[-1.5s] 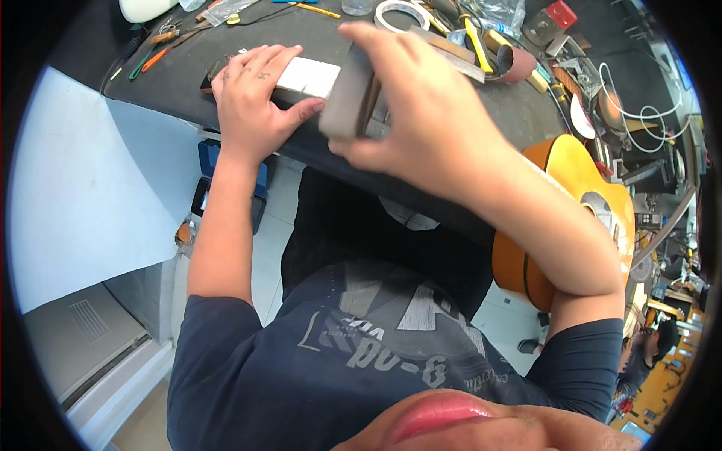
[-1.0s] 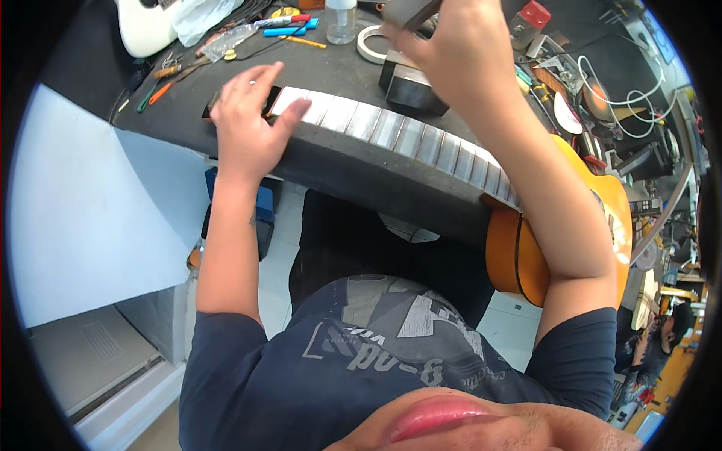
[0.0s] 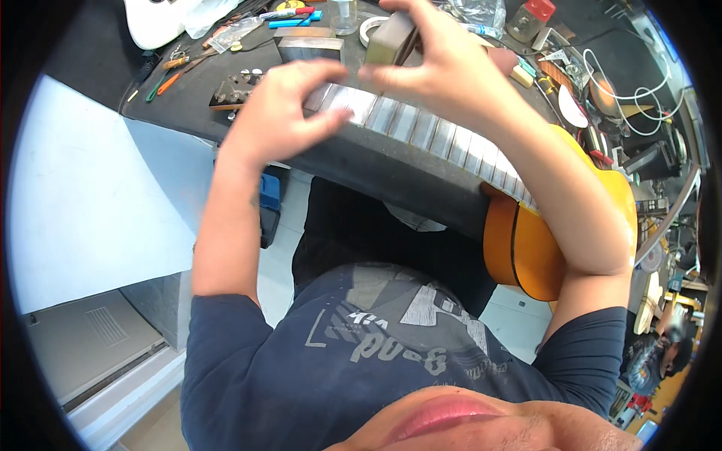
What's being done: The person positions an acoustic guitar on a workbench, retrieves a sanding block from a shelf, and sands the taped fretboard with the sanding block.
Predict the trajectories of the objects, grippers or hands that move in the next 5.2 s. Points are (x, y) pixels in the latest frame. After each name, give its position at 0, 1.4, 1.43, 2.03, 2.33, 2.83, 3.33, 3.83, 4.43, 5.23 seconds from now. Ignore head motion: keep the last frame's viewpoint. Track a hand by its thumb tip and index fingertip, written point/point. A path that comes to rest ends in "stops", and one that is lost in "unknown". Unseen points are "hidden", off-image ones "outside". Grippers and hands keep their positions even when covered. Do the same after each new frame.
grey-olive sanding block: (391, 41) (383, 64) (384, 67) (365, 84) (381, 70) (361, 102) (459, 28) (404, 84) (391, 99) (409, 76)
left hand: (333, 101)/(336, 64) (339, 117)/(341, 83) (340, 117)/(342, 83) (341, 120)/(339, 84) (338, 118)/(341, 83) (339, 119)/(339, 83) (342, 126)/(337, 85) (367, 137)/(332, 90) (365, 137)/(333, 89) (363, 132)/(336, 85)
right hand: (370, 78)/(383, 3) (359, 121)/(382, 21) (363, 105)/(394, 14) (352, 134)/(365, 27) (368, 105)/(396, 17) (350, 136)/(359, 28) (448, 54)/outside (398, 111)/(410, 26) (390, 130)/(391, 48) (400, 112)/(403, 27)

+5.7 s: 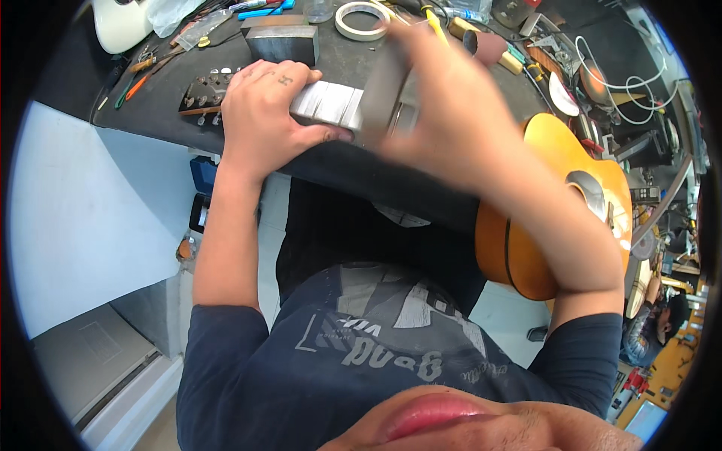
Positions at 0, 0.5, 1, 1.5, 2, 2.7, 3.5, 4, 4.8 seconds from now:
grey-olive sanding block: (384, 89) (458, 20) (427, 56) (418, 63) (417, 75) (408, 73) (378, 123) (513, 21) (422, 105)
left hand: (337, 125)/(312, 79) (339, 129)/(316, 79) (358, 123)/(359, 80) (358, 126)/(361, 85) (352, 122)/(358, 82) (352, 123)/(357, 85) (359, 126)/(357, 83) (361, 136)/(362, 83) (369, 136)/(371, 86)
right hand: (381, 114)/(380, 24) (444, 41)/outside (404, 105)/(438, 8) (402, 109)/(430, 20) (397, 121)/(427, 19) (404, 117)/(425, 25) (376, 160)/(390, 52) (481, 37)/outside (412, 135)/(420, 46)

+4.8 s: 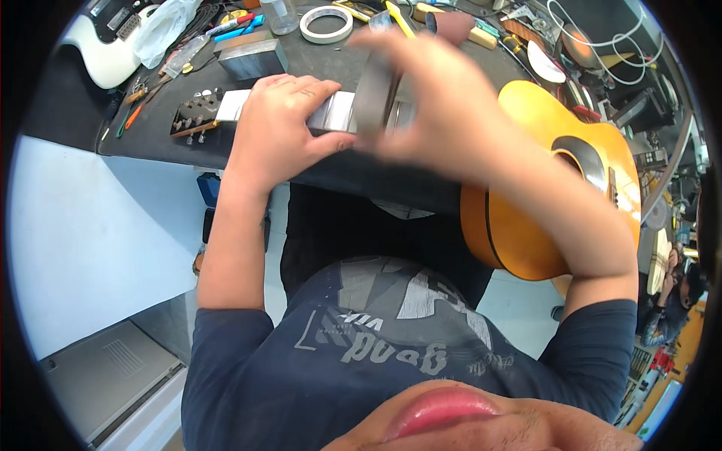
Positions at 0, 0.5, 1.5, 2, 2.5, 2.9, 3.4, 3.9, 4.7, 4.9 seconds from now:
grey-olive sanding block: (377, 92) (369, 111) (366, 116) (402, 73) (418, 70) (395, 94) (407, 64) (428, 74) (406, 154) (415, 152)
left hand: (341, 132)/(334, 84) (348, 134)/(335, 86) (351, 139)/(332, 87) stops
right hand: (376, 123)/(361, 37) (373, 151)/(348, 47) (371, 149)/(348, 48) (398, 104)/(384, 24) (415, 99)/(408, 25) (404, 122)/(386, 40) (405, 108)/(396, 20) (428, 112)/(418, 23) (418, 184)/(384, 83) (428, 173)/(390, 67)

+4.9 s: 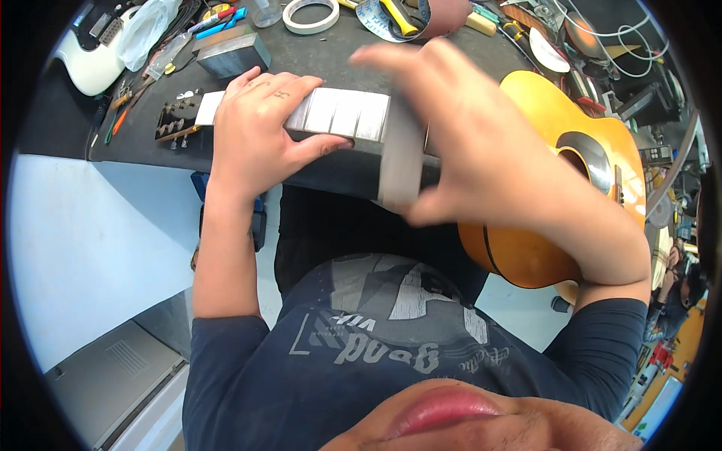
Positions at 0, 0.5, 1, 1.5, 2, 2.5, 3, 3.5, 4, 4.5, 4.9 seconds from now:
grey-olive sanding block: (403, 150) (432, 146) (425, 123) (452, 74) (461, 83) (485, 30) (574, 56) (492, 121) (452, 119) (468, 114) (461, 115)
left hand: (337, 139)/(316, 77) (335, 139)/(313, 79) (335, 140)/(312, 78) (332, 138)/(311, 75) (332, 136)/(311, 73) (336, 143)/(309, 83) (346, 131)/(376, 15) (444, 144)/(531, 76) (439, 155)/(505, 100) (463, 146)/(515, 76) (467, 115)/(514, 45)
right hand: (419, 170)/(371, 57) (440, 178)/(400, 63) (429, 152)/(410, 34) (452, 122)/(433, 14) (463, 126)/(447, 25) (475, 63)/outside (546, 103)/outside (473, 179)/(618, 66) (481, 198)/(552, 146) (477, 205)/(559, 161) (486, 199)/(565, 157)

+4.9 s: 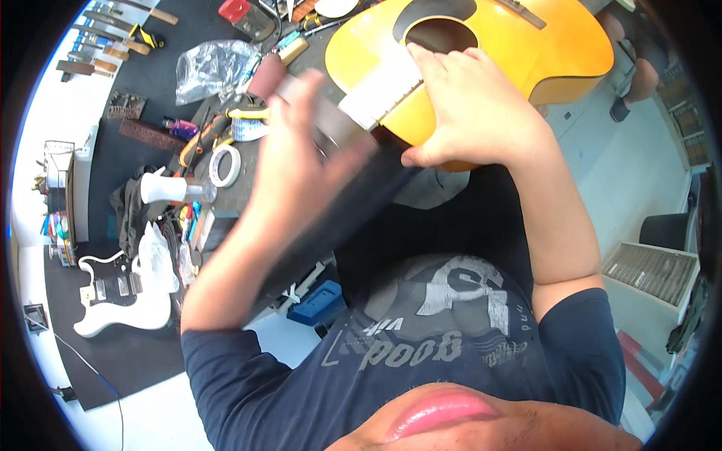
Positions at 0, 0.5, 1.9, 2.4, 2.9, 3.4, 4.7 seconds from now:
grey-olive sanding block: (334, 122) (306, 90) (317, 79) (336, 93) (334, 79) (341, 77) (366, 77)
left hand: (340, 115)/(293, 56) (337, 107)/(287, 54) (347, 97)/(293, 44) (350, 95)/(296, 38) (361, 99)/(311, 36) (369, 99)/(319, 34) (392, 99)/(350, 31)

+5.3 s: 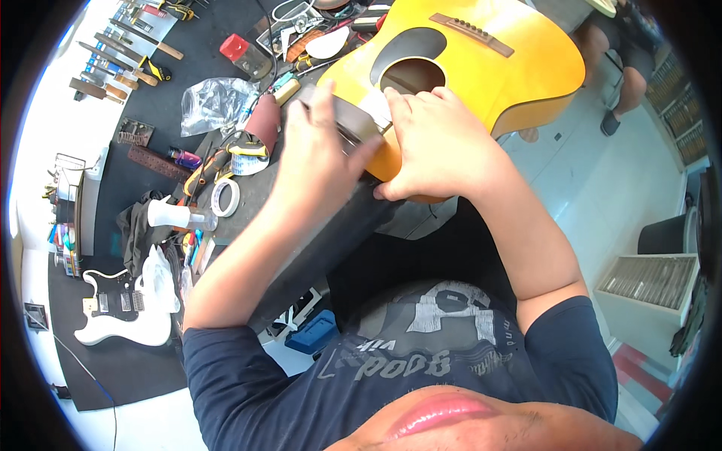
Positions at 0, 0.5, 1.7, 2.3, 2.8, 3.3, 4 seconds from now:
grey-olive sanding block: (344, 115) (336, 96) (358, 94) (365, 88) (343, 62) (359, 83) (184, 116)
left hand: (372, 139)/(326, 77) (359, 116)/(315, 61) (383, 117)/(340, 57) (386, 105)/(339, 48) (378, 93)/(336, 38) (381, 103)/(339, 43) (209, 114)/(156, 89)
right hand: (388, 174)/(397, 82) (386, 167)/(419, 81) (383, 175)/(418, 99) (382, 171)/(420, 93) (378, 179)/(424, 81) (378, 183)/(419, 85) (383, 168)/(423, 79)

